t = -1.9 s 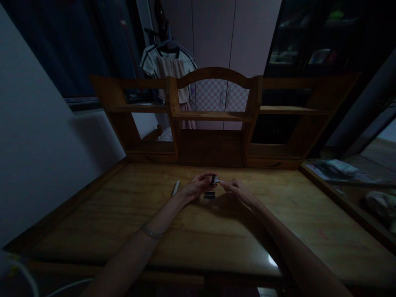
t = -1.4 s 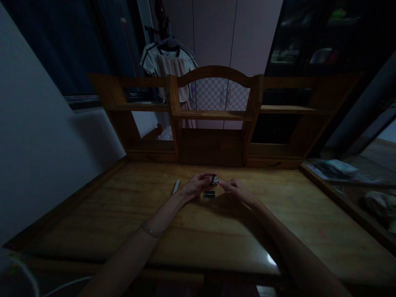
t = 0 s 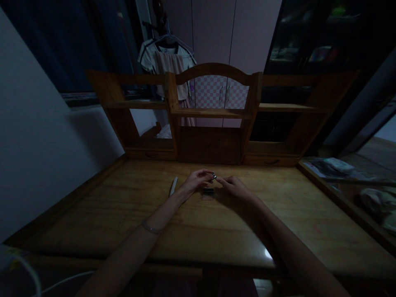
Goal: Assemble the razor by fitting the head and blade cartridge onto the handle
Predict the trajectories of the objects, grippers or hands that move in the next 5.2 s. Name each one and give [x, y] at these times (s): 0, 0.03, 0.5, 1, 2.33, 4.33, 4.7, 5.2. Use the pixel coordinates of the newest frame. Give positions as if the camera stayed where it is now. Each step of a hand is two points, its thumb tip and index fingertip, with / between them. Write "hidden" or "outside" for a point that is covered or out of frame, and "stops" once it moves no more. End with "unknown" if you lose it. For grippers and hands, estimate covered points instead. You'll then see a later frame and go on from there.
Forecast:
razor handle: [221, 180] [221, 180] [223, 178] [223, 177] [224, 177] [287, 171] [351, 193] [343, 199]
razor blade head: [213, 176] [214, 176] [212, 176] [212, 176] [214, 175] [274, 163] [341, 181] [330, 187]
white toothbrush: [173, 189] [173, 189] [173, 189] [173, 189] [173, 189] [209, 198] [217, 199] [315, 211]
clear blade cartridge tray: [208, 194] [208, 194] [208, 194] [208, 194] [208, 194] [211, 194] [218, 195] [313, 208]
left hand: [213, 176]/[213, 173] [213, 176]/[213, 173] [211, 176]/[213, 173] [211, 176]/[212, 172] [200, 173]/[199, 170] [213, 202]/[214, 189] [219, 202]/[219, 192] [320, 218]/[311, 205]
right hand: [219, 179]/[222, 190] [219, 179]/[222, 189] [220, 178]/[222, 184] [221, 178]/[221, 182] [226, 175]/[224, 178] [279, 169]/[278, 177] [336, 191]/[331, 194] [330, 198]/[331, 197]

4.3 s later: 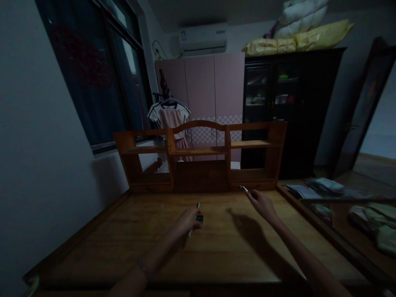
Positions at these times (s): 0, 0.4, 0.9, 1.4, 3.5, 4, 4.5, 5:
razor handle: [249, 193] [296, 207] [298, 213] [297, 219] [291, 226] [291, 226] [288, 224] [285, 222]
razor blade head: [242, 187] [289, 198] [289, 204] [288, 210] [278, 212] stops
white toothbrush: [194, 220] [199, 220] [275, 225] hidden [266, 229] stops
clear blade cartridge tray: [199, 219] [204, 219] [280, 224] hidden [277, 225] stops
left hand: [201, 227]/[202, 215] [205, 226]/[206, 217] [287, 233]/[281, 222] unknown
right hand: [247, 193]/[250, 199] [293, 207]/[294, 211] [295, 214]/[298, 214] [292, 216]/[296, 220] unknown

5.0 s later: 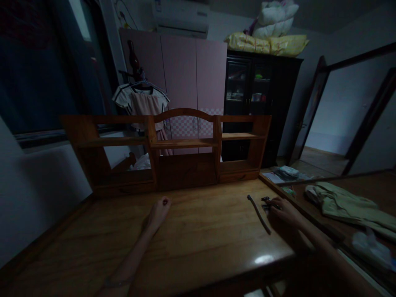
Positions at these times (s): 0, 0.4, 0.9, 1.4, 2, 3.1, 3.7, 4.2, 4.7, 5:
razor handle: [272, 205] [257, 210] [205, 213] [207, 192] [204, 199] [203, 199] stops
razor blade head: [265, 199] [251, 204] [201, 209] [201, 186] [197, 193] [194, 193] stops
white toothbrush: [259, 214] [246, 214] [195, 218] [182, 221] [176, 223] [177, 229] stops
clear blade cartridge tray: [267, 209] [252, 217] [203, 220] [190, 224] stops
left hand: [170, 201]/[171, 204] [170, 200]/[171, 202] [171, 200]/[172, 202] [185, 207]/[185, 199] [184, 210]/[189, 201] [190, 194]/[194, 192] [191, 194]/[192, 194] stops
right hand: [272, 207]/[267, 203] [252, 211]/[251, 211] [201, 217]/[200, 219] [207, 197]/[201, 196] [203, 203]/[198, 202] [203, 200]/[199, 193] stops

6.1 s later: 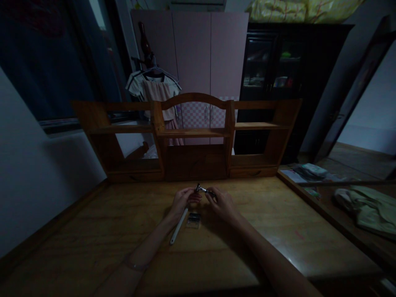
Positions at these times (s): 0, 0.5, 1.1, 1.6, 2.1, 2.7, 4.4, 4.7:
razor handle: [209, 193] [210, 194] [205, 202] [211, 196] [211, 195] [222, 186] [229, 187] [225, 188]
razor blade head: [198, 188] [198, 189] [197, 198] [201, 193] [200, 192] [197, 190] [193, 223] [193, 223]
left hand: [195, 189]/[198, 191] [196, 189]/[199, 189] [198, 190]/[201, 192] [200, 192]/[204, 193] [199, 192]/[203, 191] [196, 190]/[196, 191] [188, 208]/[182, 205] [187, 218]/[182, 217]
right hand: [209, 195]/[206, 192] [208, 195]/[206, 195] [204, 197]/[207, 207] [207, 195]/[213, 204] [207, 195]/[213, 204] [220, 182]/[224, 194] [228, 179]/[226, 189] [223, 184]/[221, 190]

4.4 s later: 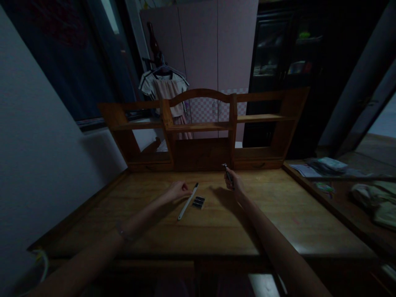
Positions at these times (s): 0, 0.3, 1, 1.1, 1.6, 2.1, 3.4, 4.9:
razor handle: [229, 176] [225, 176] [215, 175] [215, 174] [215, 175] stops
white toothbrush: [188, 201] [187, 200] [188, 167] [190, 169] stops
left hand: [192, 192]/[188, 190] [192, 200]/[187, 200] [188, 174]/[191, 166] [191, 175]/[193, 166] [193, 178]/[195, 168] [192, 177]/[193, 166] [194, 179]/[195, 168] [189, 178]/[194, 167]
right hand: [228, 168]/[226, 177] [222, 173]/[221, 178] [213, 178]/[213, 176] [214, 177]/[213, 175] [217, 174]/[216, 179] [220, 170]/[216, 178] [218, 172]/[221, 182] [216, 174]/[220, 184]

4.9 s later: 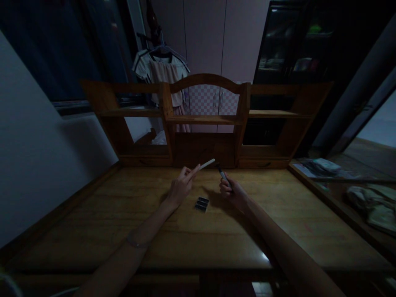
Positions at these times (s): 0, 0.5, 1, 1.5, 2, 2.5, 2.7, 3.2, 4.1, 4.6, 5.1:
white toothbrush: [200, 168] [200, 169] [202, 170] [200, 167] [200, 169] [192, 165] [199, 168] stops
right hand: [224, 174]/[227, 185] [224, 174]/[228, 185] [224, 175]/[228, 185] [225, 174]/[228, 185] [223, 176]/[227, 185] [223, 176]/[221, 180] [223, 177]/[219, 176] stops

